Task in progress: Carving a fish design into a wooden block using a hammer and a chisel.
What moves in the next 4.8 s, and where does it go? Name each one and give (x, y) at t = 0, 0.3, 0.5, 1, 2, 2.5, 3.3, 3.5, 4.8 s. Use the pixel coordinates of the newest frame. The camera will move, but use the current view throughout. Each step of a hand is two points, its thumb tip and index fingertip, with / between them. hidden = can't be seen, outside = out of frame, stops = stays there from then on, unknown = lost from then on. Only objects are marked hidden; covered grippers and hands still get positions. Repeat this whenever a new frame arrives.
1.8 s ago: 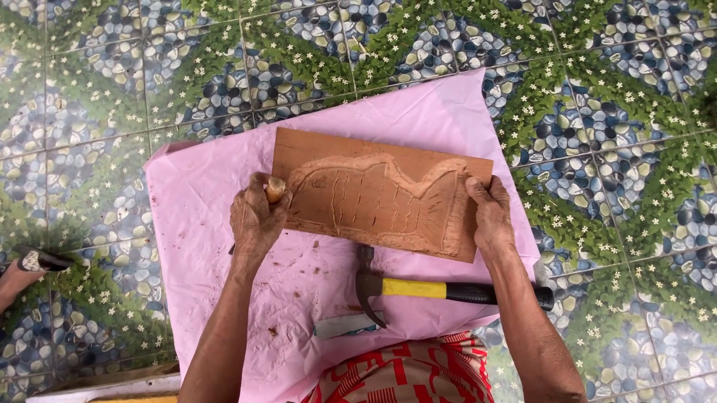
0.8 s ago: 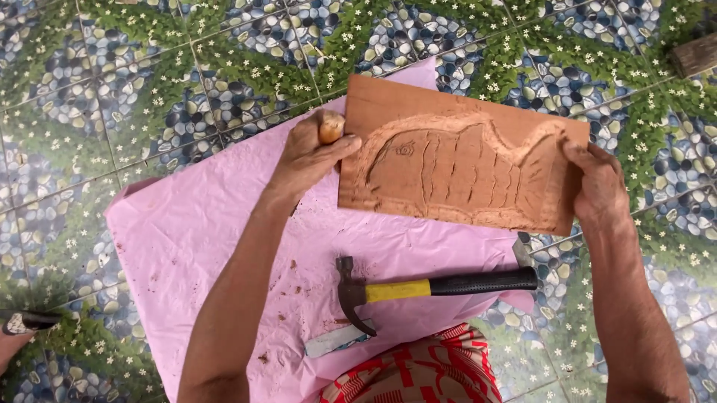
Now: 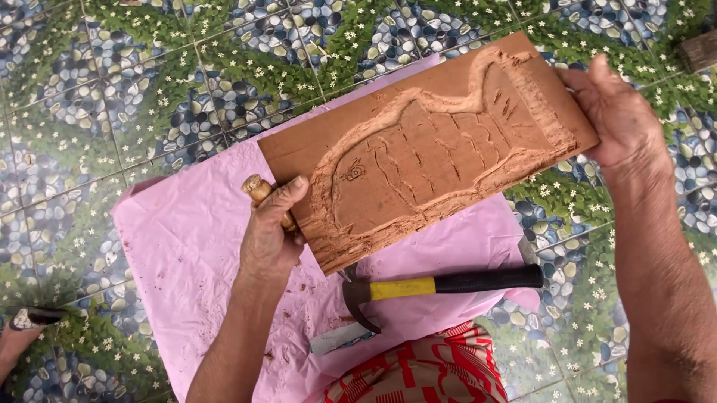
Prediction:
wooden block with fish carving: (426, 154) (413, 162) (404, 151) (404, 135) (393, 115) (380, 105) (393, 136) (391, 124) (402, 136)
wooden-handled chisel: (269, 199) (263, 229) (263, 238) (277, 251) (368, 268) (369, 274) (360, 209) (397, 168) (359, 101)
claw hammer with yellow and black handle: (426, 285) (426, 285) (426, 285) (426, 285) (426, 285) (426, 285) (426, 285) (426, 285) (467, 280)
left hand: (303, 184)/(274, 199) (297, 211)/(270, 235) (297, 220)/(275, 246) (305, 228)/(285, 251) (361, 246)/(358, 239) (385, 252)/(399, 248) (393, 183)/(387, 200) (433, 145)/(427, 156) (393, 83)/(373, 114)
right hand: (603, 54)/(544, 73) (627, 75)/(542, 79) (612, 95)/(531, 87) (458, 192)/(442, 158) (423, 207)/(446, 116) (446, 185)/(448, 106) (450, 167)/(438, 137) (459, 159)/(448, 139) (489, 305)/(480, 294)

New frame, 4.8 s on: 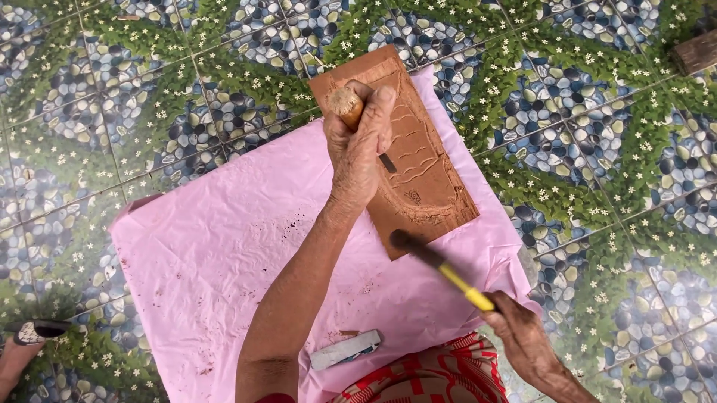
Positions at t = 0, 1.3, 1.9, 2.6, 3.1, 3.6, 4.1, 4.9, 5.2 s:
wooden-handled chisel: (355, 116) (482, 131) (458, 97) (459, 90) (489, 148) (474, 159) (468, 151) (469, 144) (462, 150)
claw hammer with yellow and black handle: (467, 290) (553, 282) (555, 281) (548, 279) (617, 248) (615, 227) (569, 219) (582, 201) (605, 228)
left hand: (389, 98)/(370, 129) (519, 132)/(490, 137) (458, 69)/(470, 74) (470, 90)/(468, 79) (515, 156)/(488, 156) (506, 158)/(473, 158) (500, 158)/(484, 152) (501, 147)/(494, 143) (495, 141)/(466, 156)
right hand: (490, 315)/(481, 304) (534, 314)/(532, 296) (536, 314)/(533, 298) (531, 311)/(528, 296) (574, 277)/(577, 272) (587, 263)/(596, 255) (560, 260)/(570, 257) (568, 246)/(589, 239) (569, 260)/(594, 256)

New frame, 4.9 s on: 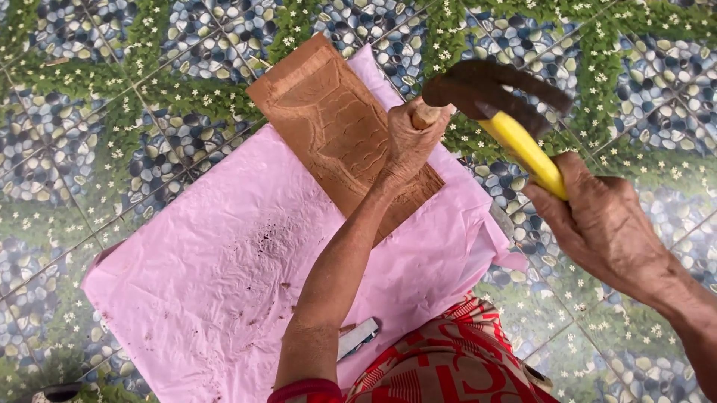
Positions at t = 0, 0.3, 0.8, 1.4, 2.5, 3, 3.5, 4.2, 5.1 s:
wooden-handled chisel: (422, 118) (414, 125) (425, 159) (377, 122) (427, 120) (429, 128) (428, 130) (421, 129) (434, 137)
claw hammer with yellow and black handle: (528, 152) (558, 173) (515, 199) (525, 180) (542, 179) (535, 176) (541, 167) (545, 152) (620, 158)
left hand: (453, 113)/(446, 111) (443, 110)/(419, 131) (457, 149)/(440, 157) (409, 95)/(405, 113) (460, 104)/(439, 127) (453, 114)/(443, 123) (455, 119)/(445, 105) (447, 111)/(433, 128) (461, 117)/(440, 139)
right hand: (531, 197)/(549, 185) (538, 209)/(560, 201) (486, 231)/(511, 221) (506, 212)/(516, 206) (528, 205)/(532, 201) (556, 201)/(566, 185) (556, 196)/(565, 175) (553, 198)/(565, 177) (595, 208)/(608, 179)

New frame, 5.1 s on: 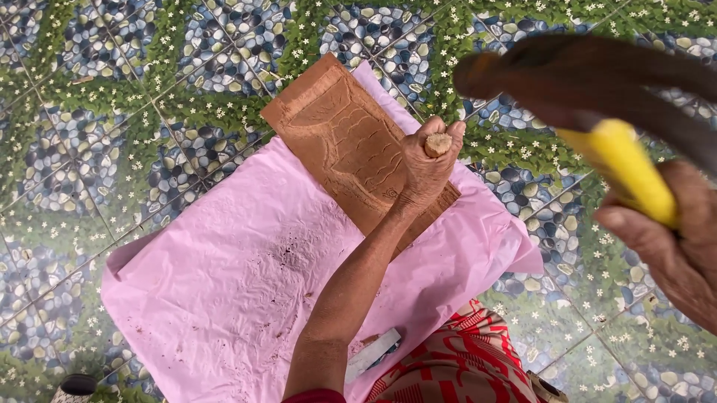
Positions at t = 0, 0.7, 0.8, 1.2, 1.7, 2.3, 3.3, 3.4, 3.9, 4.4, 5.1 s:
wooden-handled chisel: (436, 147) (409, 154) (396, 164) (416, 158) (450, 147) (382, 191) (446, 139) (444, 137) (432, 156) (403, 171) (435, 141)
claw hammer with yellow and black handle: (625, 168) (582, 186) (578, 192) (579, 190) (561, 185) (580, 182) (578, 170) (572, 165) (553, 159) (561, 168) (591, 164)
left hand: (462, 126)/(442, 148) (439, 136)/(424, 160) (427, 140)/(408, 168) (447, 138)/(423, 160) (475, 131)/(452, 150) (408, 165)/(398, 185) (471, 126)/(453, 138) (469, 129)/(454, 132) (455, 137)/(440, 157) (431, 144)/(412, 174) (462, 125)/(439, 147)
right hand: (600, 220)/(614, 188) (583, 225)/(600, 194) (579, 228)/(597, 203) (578, 228)/(595, 204) (581, 212)/(594, 200) (576, 222)/(590, 186) (591, 203)/(612, 208) (576, 198)/(592, 189) (560, 203)/(574, 194) (566, 215)/(580, 200) (586, 210)/(604, 203)

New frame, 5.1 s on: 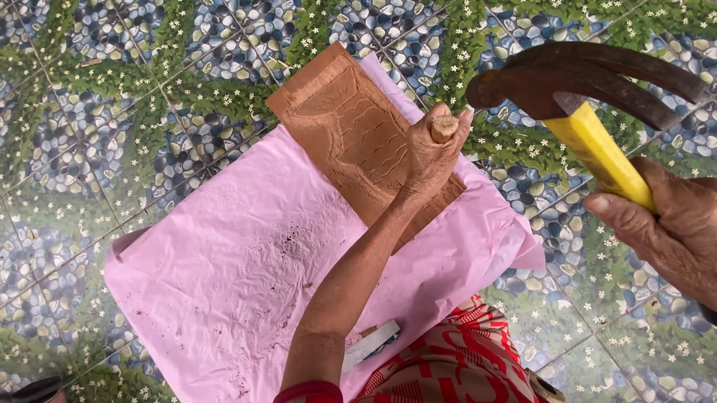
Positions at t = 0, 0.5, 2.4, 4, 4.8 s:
wooden-handled chisel: (444, 130) (458, 130) (460, 136) (419, 137) (441, 131)
claw hammer with yellow and black handle: (602, 157) (571, 157) (581, 161) (586, 155) (686, 88)
left hand: (472, 115)/(447, 136) (482, 118)/(466, 121) (480, 127)/(464, 128) (448, 119)/(424, 142) (464, 116)/(444, 133)
right hand: (594, 203)/(613, 197) (583, 198)/(594, 190) (586, 209)/(594, 195) (582, 203)/(594, 196) (647, 153)/(658, 153)

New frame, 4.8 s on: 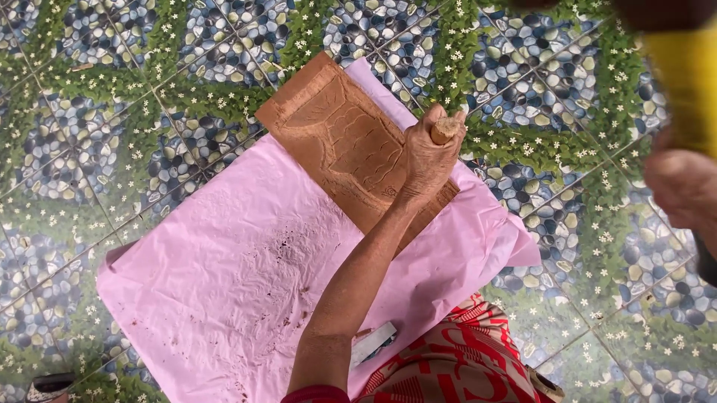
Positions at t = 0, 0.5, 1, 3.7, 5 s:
wooden-handled chisel: (444, 132) (393, 166) (416, 155) (449, 144) (470, 146)
claw hammer with yellow and black handle: (686, 90) (589, 144) (566, 167) (568, 181) (689, 189)
left hand: (467, 117)/(447, 134) (422, 139)/(412, 162) (444, 131)/(425, 157) (474, 130)/(456, 144) (495, 148)/(480, 144)
right hand: (647, 153)/(658, 153) (583, 191)/(601, 191) (570, 213)/(577, 190) (582, 212)/(592, 195) (648, 228)/(666, 240)

